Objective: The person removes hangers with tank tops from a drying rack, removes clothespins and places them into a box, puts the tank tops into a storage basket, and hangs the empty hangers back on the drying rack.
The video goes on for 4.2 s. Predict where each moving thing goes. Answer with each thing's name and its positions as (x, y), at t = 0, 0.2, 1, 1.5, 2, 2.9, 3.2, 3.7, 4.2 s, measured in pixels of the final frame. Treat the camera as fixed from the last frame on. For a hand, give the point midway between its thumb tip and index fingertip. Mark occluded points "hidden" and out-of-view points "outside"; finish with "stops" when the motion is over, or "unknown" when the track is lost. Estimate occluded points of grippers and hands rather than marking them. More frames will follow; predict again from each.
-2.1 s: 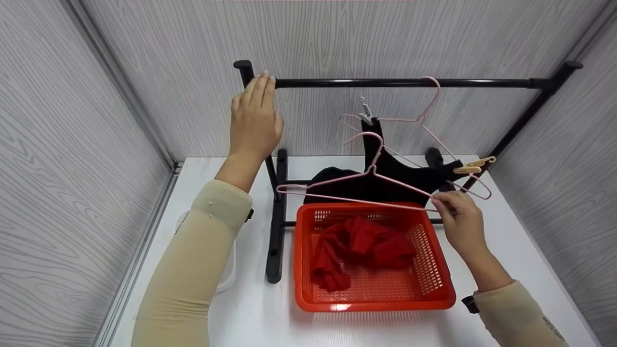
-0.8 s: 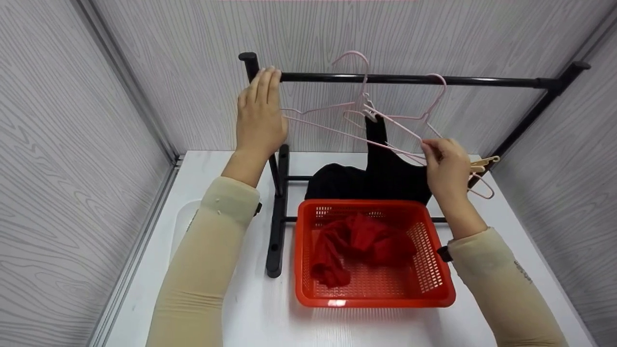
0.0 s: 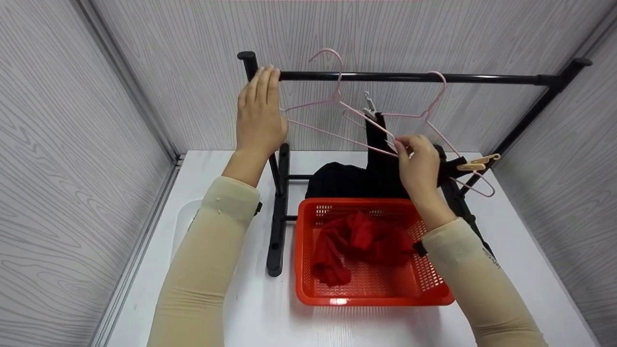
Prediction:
empty pink hanger: (337, 100) (333, 103) (320, 114) (317, 115) (320, 114) (317, 115) stops
right hand: (391, 136) (385, 138) (372, 149) (368, 150) (368, 152) (362, 160) (360, 161) (356, 168) (354, 171)

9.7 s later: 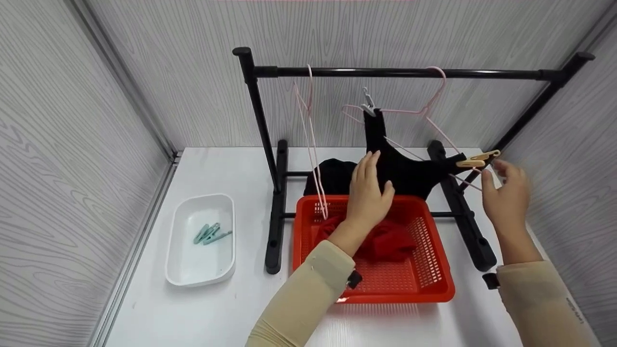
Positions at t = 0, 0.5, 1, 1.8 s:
left hand: (379, 161) (374, 160) (366, 161) unknown
right hand: (486, 161) (472, 164) (468, 165) unknown

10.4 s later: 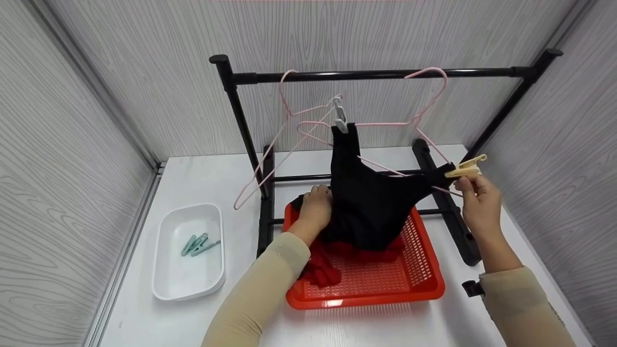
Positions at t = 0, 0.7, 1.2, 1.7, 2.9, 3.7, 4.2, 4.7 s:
pink hanger with black top: (415, 123) (417, 123) (417, 122) (415, 123) (406, 131) (407, 133) (404, 136) (401, 138)
gray clothespin: (340, 118) (341, 117) (341, 117) (341, 118) (333, 129) (335, 129) (332, 132) (329, 135)
left hand: (327, 194) (327, 193) (336, 195) (346, 211) (325, 179) (319, 132) (322, 126) (328, 129)

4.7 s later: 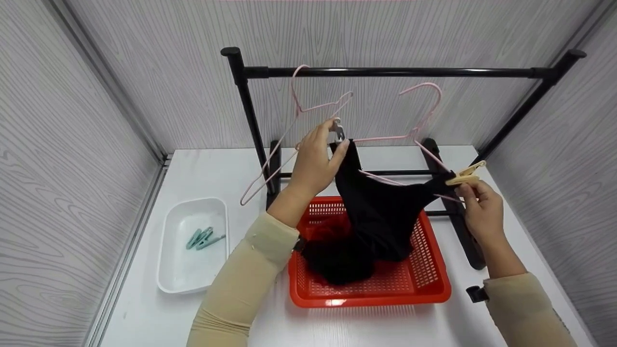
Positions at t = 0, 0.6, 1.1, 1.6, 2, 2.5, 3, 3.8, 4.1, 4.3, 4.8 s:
gray clothespin: (338, 132) (337, 136) (332, 138) (330, 138) (324, 145) (291, 150) (251, 161) (203, 191) (191, 204) (190, 211) (198, 227)
left hand: (338, 126) (339, 136) (336, 138) (332, 136) (325, 142) (293, 147) (251, 156) (205, 185) (194, 199) (194, 206) (200, 223)

